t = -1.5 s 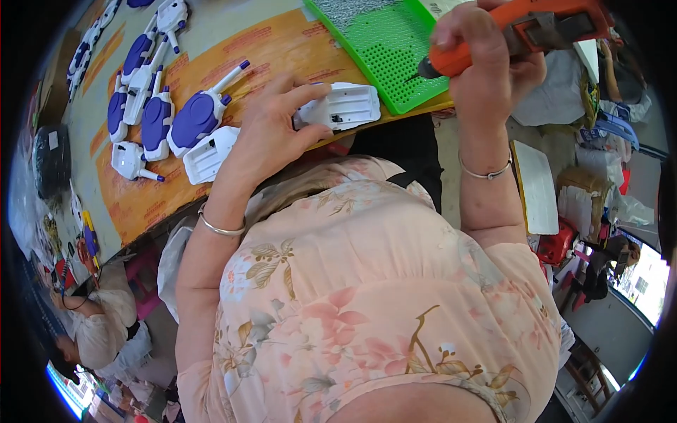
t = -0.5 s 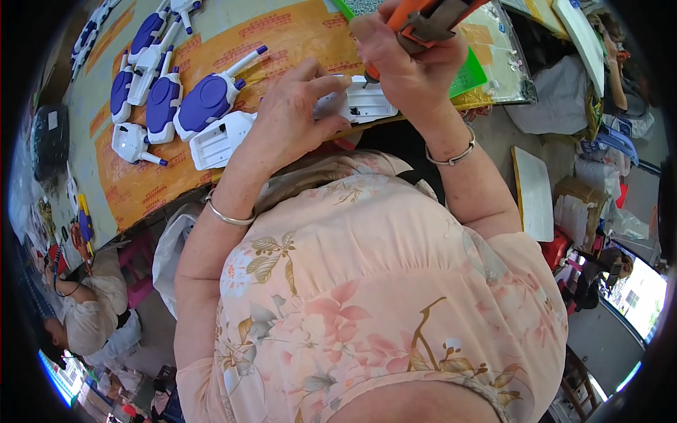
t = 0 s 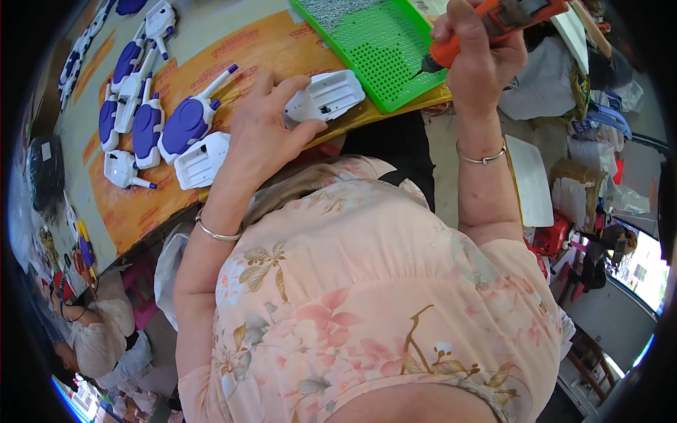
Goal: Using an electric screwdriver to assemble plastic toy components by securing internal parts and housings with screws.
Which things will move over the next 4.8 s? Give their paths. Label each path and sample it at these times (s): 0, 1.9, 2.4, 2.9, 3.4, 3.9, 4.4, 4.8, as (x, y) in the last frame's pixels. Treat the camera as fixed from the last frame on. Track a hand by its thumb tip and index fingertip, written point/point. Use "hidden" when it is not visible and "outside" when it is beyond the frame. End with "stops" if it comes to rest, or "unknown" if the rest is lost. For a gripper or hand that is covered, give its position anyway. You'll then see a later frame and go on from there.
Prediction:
orange electric screwdriver: (495, 23) (417, 23) (445, 28) (497, 29) (497, 36) (513, 38) (428, 21) (387, 25)
white and purple toy gun: (312, 102) (317, 104) (320, 101) (278, 89) (303, 109) (306, 109) stops
left hand: (319, 124)/(311, 83) (322, 131)/(321, 90) (325, 128)/(319, 88) (289, 96)/(269, 81) (303, 131)/(305, 85) (308, 130)/(312, 89) (310, 131)/(318, 89) (312, 128)/(318, 89)
right hand: (495, 28)/(495, 15) (343, 53)/(361, 20) (375, 52)/(385, 17) (456, 17)/(476, 9) (484, 61)/(489, 40) (455, 16)/(476, 7) (305, 40)/(339, 3) (291, 66)/(324, 22)

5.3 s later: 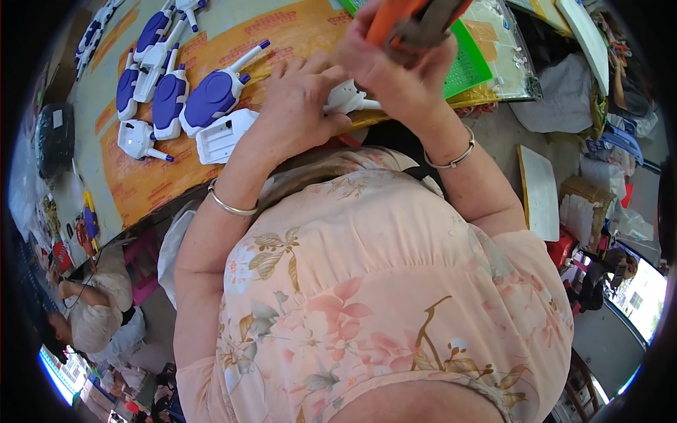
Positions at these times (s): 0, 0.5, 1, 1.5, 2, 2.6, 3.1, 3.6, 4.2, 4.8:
orange electric screwdriver: (415, 21) (554, 66) (501, 51) (479, 53) (462, 46) (473, 47) (451, 45) (482, 55) (531, 40) (519, 49)
white and purple toy gun: (336, 98) (311, 79) (274, 101) (222, 131) (248, 133) (154, 222) hidden hidden hidden hidden
white and purple toy gun: (228, 135) (228, 135) (228, 135) (228, 135) (250, 151) (172, 215) hidden hidden hidden hidden
white and purple toy gun: (213, 97) (213, 97) (213, 97) (213, 97) (213, 97) (213, 97) (213, 97) (225, 81) (317, 95) (316, 107)
white and purple toy gun: (168, 103) (168, 103) (168, 103) (168, 103) (168, 103) (168, 103) (168, 103) (185, 80) (247, 65) (247, 65)
left hand: (338, 118)/(351, 75) (314, 107)/(320, 50) (255, 107)/(288, 60) (244, 146)/(229, 100) (249, 154)/(242, 103) (187, 243)/(152, 194) (194, 232)/(171, 218) (250, 100)/(213, 65) (311, 119)/(302, 72) (300, 83)/(288, 90)
right hand: (334, 81)/(349, 56) (487, 48)/(511, 28) (431, 61)/(450, 29) (407, 68)/(431, 33) (396, 61)/(419, 31) (429, 44)/(442, 15) (400, 59)/(414, 22) (411, 69)/(437, 35) (498, 45)/(515, 24) (472, 40)/(482, 30)

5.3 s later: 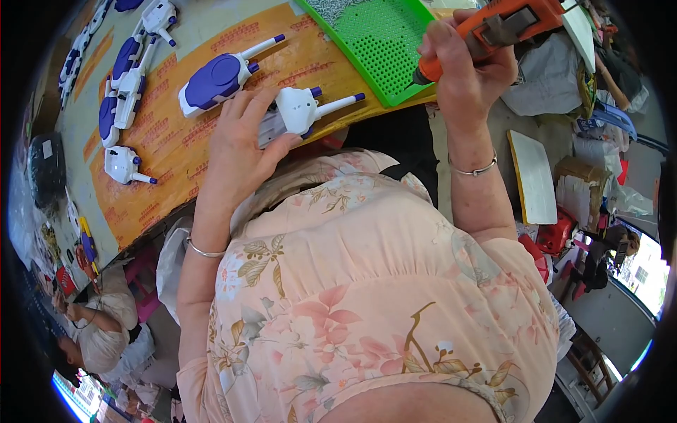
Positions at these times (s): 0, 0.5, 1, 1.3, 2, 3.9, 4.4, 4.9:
orange electric screwdriver: (492, 32) (474, 16) (408, 12) (391, 22) (498, 18) (380, 5) (359, 7) (362, 9)
white and purple toy gun: (288, 114) (301, 107) (302, 107) (302, 107) (281, 105) (316, 96) stops
left hand: (290, 136)/(277, 89) (306, 131)/(297, 85) (307, 133)/(299, 86) (307, 132)/(301, 84) (309, 106)/(273, 71) (316, 127)/(312, 78) (318, 126)/(312, 79) (319, 124)/(312, 73)
right hand: (439, 31)/(451, 18) (366, 11)/outside (293, 48)/outside (299, 64)/(327, 12) (516, 63)/outside (302, 30)/outside (296, 23)/outside (319, 16)/outside

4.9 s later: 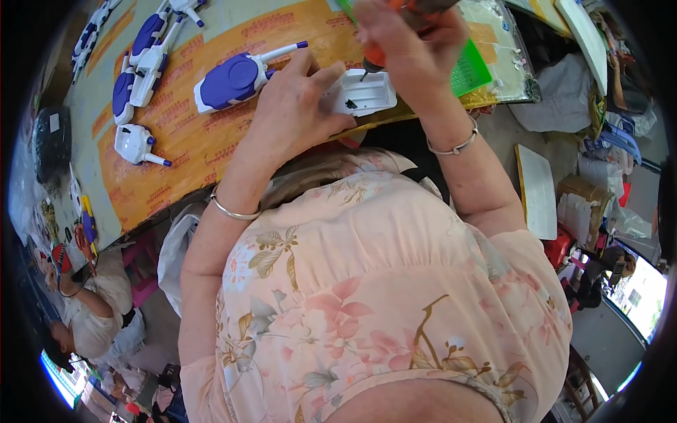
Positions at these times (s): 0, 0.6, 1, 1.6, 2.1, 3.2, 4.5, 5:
orange electric screwdriver: (410, 15) (530, 56) (530, 57) (557, 68) (482, 45) (521, 61) (530, 49) (521, 60)
white and purple toy gun: (349, 93) (351, 96) (351, 96) (349, 94) (349, 96) (343, 81) (294, 17) (294, 17)
white and purple toy gun: (233, 81) (233, 81) (233, 81) (233, 81) (233, 81) (233, 81) (307, 85) (325, 100)
left hand: (344, 122)/(341, 69) (343, 125)/(335, 75) (342, 125)/(335, 75) (341, 119)/(339, 71) (348, 125)/(349, 76) (344, 109)/(328, 67) (305, 89)/(307, 61) (323, 125)/(329, 74)
right hand: (368, 14)/outside (504, 56)/(517, 44) (511, 67)/(525, 51) (568, 112)/(562, 62) (390, 51)/(419, 20) (451, 62)/(480, 24) (489, 33)/(497, 24) (473, 52)/(480, 43)

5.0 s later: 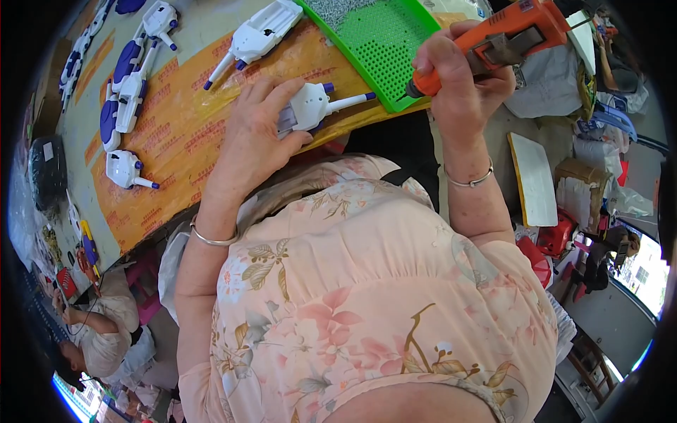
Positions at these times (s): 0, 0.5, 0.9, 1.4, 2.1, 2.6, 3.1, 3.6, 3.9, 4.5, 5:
orange electric screwdriver: (492, 45) (509, 47) (439, 20) (375, 20) (449, 0) outside outside (481, 5) outside (361, 3) (381, 3)
white and purple toy gun: (298, 111) (302, 109) (305, 108) (304, 108) (298, 107) (276, 117) (302, 109) (324, 97) stops
left hand: (301, 135)/(301, 84) (308, 127)/(304, 85) (312, 128)/(310, 85) (316, 128)/(314, 85) (311, 125)/(296, 82) (282, 118)/(258, 91) (284, 119)/(265, 101) (312, 133)/(305, 83) (323, 125)/(309, 80) stops
right hand: (440, 44)/(447, 33) (446, 35)/(456, 12) (308, 47)/outside (296, 78)/(330, 32) (350, 10)/outside outside outside outside (326, 4)/outside (304, 17)/outside (318, 12)/outside

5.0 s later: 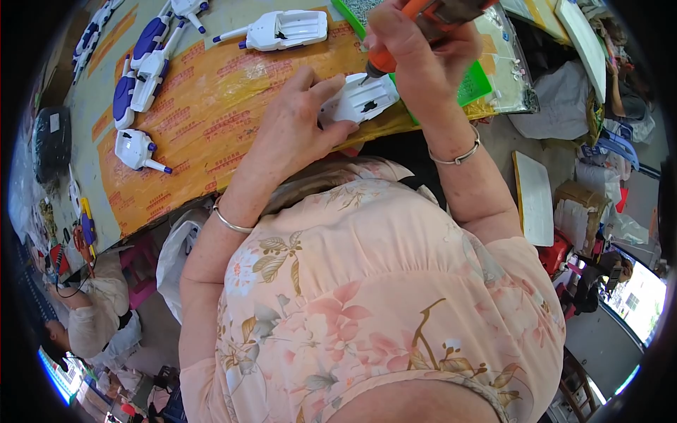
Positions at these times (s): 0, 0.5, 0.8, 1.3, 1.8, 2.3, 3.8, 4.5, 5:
orange electric screwdriver: (428, 21) (496, 42) (505, 50) (481, 32) (419, 15) (399, 20) (529, 34) (458, 25) (446, 33)
white and purple toy gun: (353, 102) (350, 97) (346, 98) (344, 103) (349, 103) (350, 102) (341, 96) stops
left hand: (347, 127)/(340, 83) (354, 122)/(354, 108) (354, 122)/(348, 118) (344, 120)/(338, 86) (343, 130)/(339, 84) (344, 128)/(342, 88) (328, 123)/(342, 82) (339, 128)/(346, 107) (342, 125)/(349, 106)
right hand: (368, 19)/outside outside (455, 21)/outside (383, 16)/outside (351, 18)/outside (353, 27)/(378, 11) (481, 6)/outside (381, 44)/(400, 7) (364, 44)/(380, 28)

